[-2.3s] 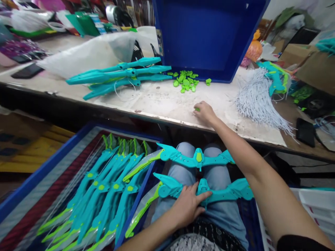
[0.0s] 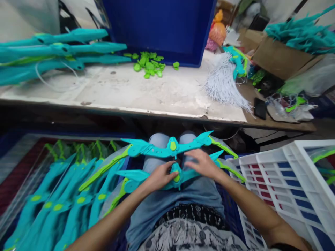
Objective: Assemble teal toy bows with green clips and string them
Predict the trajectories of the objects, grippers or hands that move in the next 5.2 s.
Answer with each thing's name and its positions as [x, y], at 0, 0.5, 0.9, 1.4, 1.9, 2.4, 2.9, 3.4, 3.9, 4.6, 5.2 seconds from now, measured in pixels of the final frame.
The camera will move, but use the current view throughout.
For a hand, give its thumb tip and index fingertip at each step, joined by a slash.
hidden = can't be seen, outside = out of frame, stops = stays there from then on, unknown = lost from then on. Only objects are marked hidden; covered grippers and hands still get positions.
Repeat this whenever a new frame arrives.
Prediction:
white string: hidden hidden [238, 131] [238, 146] [235, 150] [233, 151] [233, 152] [232, 151] [232, 152] [231, 151] [229, 151]
left hand: [179, 172]/[178, 163] [177, 152]/[177, 142] [175, 150]/[174, 140] [224, 188]/[225, 188] [233, 184]/[236, 184] [239, 185]/[238, 187] [240, 185]/[238, 188] [240, 185]/[239, 188] [239, 184]/[238, 187] [239, 185]/[239, 188] [242, 183]/[241, 186]
right hand: [188, 160]/[186, 151] [227, 101]/[228, 101] [232, 124]/[234, 126] [252, 183]/[250, 182] [251, 184]/[248, 181] [252, 185]/[250, 182] [251, 187]/[249, 184] [251, 188]/[248, 185] [252, 186]/[250, 183] [251, 186]/[247, 181] [250, 185]/[247, 183]

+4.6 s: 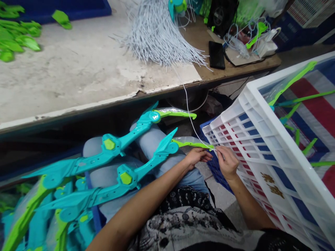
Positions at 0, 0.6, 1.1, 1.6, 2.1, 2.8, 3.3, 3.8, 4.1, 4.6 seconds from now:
teal toy bow with green tips: [126, 180] [126, 180] [126, 180] [126, 180] [126, 180] [125, 180] [124, 183] [134, 186] [138, 187] [132, 191]
white string: [192, 123] [192, 124] [195, 123] [195, 124] [196, 120] [195, 123] [186, 147] [175, 179] stops
white string: hidden hidden hidden hidden hidden hidden hidden hidden [202, 60] [192, 90]
right hand: [219, 151]/[214, 148] [218, 150]/[215, 149] [218, 156]/[216, 155] [214, 156]/[213, 156] [215, 150]/[213, 151] [211, 151]/[209, 144] [213, 157]/[214, 142] [197, 84]/[195, 83] [210, 62]/[208, 65] [195, 100]/[195, 101]

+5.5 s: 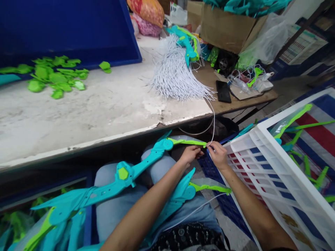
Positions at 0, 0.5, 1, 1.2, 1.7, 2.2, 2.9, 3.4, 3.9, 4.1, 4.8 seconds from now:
teal toy bow with green tips: [124, 175] [123, 175] [127, 175] [133, 172] [141, 165] [143, 164] [141, 174] [132, 177] [42, 246] [50, 240] [48, 239]
white string: [214, 124] [207, 137] [105, 218] [119, 218] [151, 202] outside outside outside outside outside outside
left hand: [202, 149]/[203, 149] [193, 155]/[190, 159] outside outside outside outside outside outside outside outside outside
right hand: [208, 145]/[205, 147] [204, 150]/[206, 140] [207, 155]/[209, 143] [204, 149]/[205, 143] [94, 204]/[68, 200] [94, 192]/[85, 186] [91, 194]/[85, 186] [97, 194]/[87, 189] outside outside outside

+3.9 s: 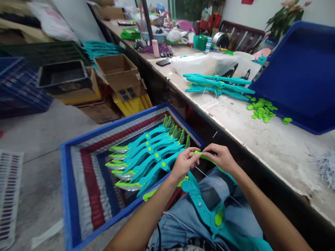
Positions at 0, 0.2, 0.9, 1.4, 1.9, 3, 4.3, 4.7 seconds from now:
teal toy bow with green tips: [218, 220] [218, 220] [218, 220] [218, 220] [218, 220] [218, 220] [216, 230] [220, 237]
teal toy bow with green tips: [236, 182] [235, 182] [251, 189] [251, 191] [249, 187] [253, 189] stops
white string: [181, 222] [181, 222] [181, 222] [181, 222] [181, 222] [181, 222] [187, 232] outside
white string: [225, 192] [225, 199] [205, 151] [199, 152] [202, 149] [277, 234] [250, 243] [250, 243]
left hand: [202, 153]/[200, 151] [203, 156]/[200, 154] [206, 149]/[203, 150] [206, 142]/[209, 147] [202, 143]/[203, 144] [205, 148]/[205, 149] [184, 205]/[179, 211] [173, 190]/[176, 184]
right hand: [202, 152]/[202, 154] [204, 150]/[207, 155] [205, 150]/[206, 153] [204, 154]/[204, 156] [205, 147]/[203, 146] [208, 148]/[204, 151] [177, 185]/[173, 175] [187, 185]/[185, 174]

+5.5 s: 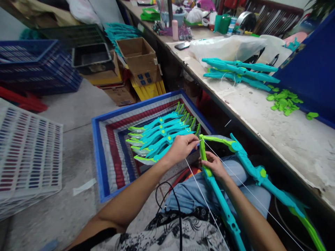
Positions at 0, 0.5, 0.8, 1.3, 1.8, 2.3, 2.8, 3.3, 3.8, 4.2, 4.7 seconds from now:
teal toy bow with green tips: [226, 209] [225, 210] [216, 194] [215, 191] [216, 193] [219, 201] [219, 197] [219, 195] [231, 216] [226, 203] [225, 198]
white string: [205, 201] [206, 198] [208, 200] [215, 196] [218, 201] [218, 200] [218, 202] [221, 202] [233, 216] [232, 210] [231, 207]
left hand: [199, 141]/[200, 145] [204, 143]/[203, 140] [204, 146]/[202, 143] [199, 150]/[199, 149] [201, 152]/[203, 153] [193, 142]/[192, 144] [200, 148]/[204, 147] [205, 149]/[208, 150] [207, 147]/[206, 151] [206, 145]/[204, 145] [207, 146]/[206, 147]
right hand: [201, 162]/[201, 154] [200, 159]/[199, 150] [203, 146]/[200, 143] [216, 137]/[215, 140] [211, 142]/[208, 143] [201, 148]/[197, 150] [205, 149]/[206, 141] [216, 149]/[216, 152] [206, 157]/[201, 157] [207, 147]/[204, 150] [208, 147]/[203, 139]

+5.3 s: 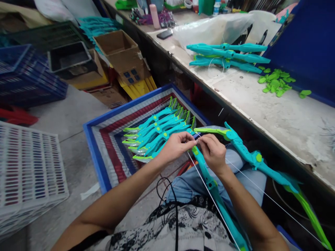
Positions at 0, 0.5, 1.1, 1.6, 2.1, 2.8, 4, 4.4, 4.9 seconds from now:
teal toy bow with green tips: [211, 184] [209, 189] [208, 192] [205, 200] [217, 193] [212, 191] [247, 178] [245, 174] [235, 185]
teal toy bow with green tips: [258, 159] [258, 159] [258, 159] [258, 159] [258, 159] [258, 159] [258, 159] [257, 158] [242, 174]
small green clip: hidden [213, 185] [210, 191] hidden hidden hidden [251, 177] [248, 174] [239, 190]
white string: [211, 197] [204, 209] [199, 192] stops
left hand: [198, 143]/[197, 144] [186, 161]/[187, 163] [173, 165]/[173, 161] [175, 161]/[168, 155] [190, 151]/[180, 147] [184, 151]/[181, 142] [205, 146]/[200, 139] [238, 160]/[249, 143] [229, 181]/[226, 173]
right hand: [200, 141]/[196, 143] [203, 146]/[201, 147] [187, 165]/[192, 142] [188, 143]/[186, 143] [208, 133]/[203, 130] [205, 138]/[198, 131] [245, 188]/[249, 170] [247, 184]/[260, 161] [244, 191]/[250, 175]

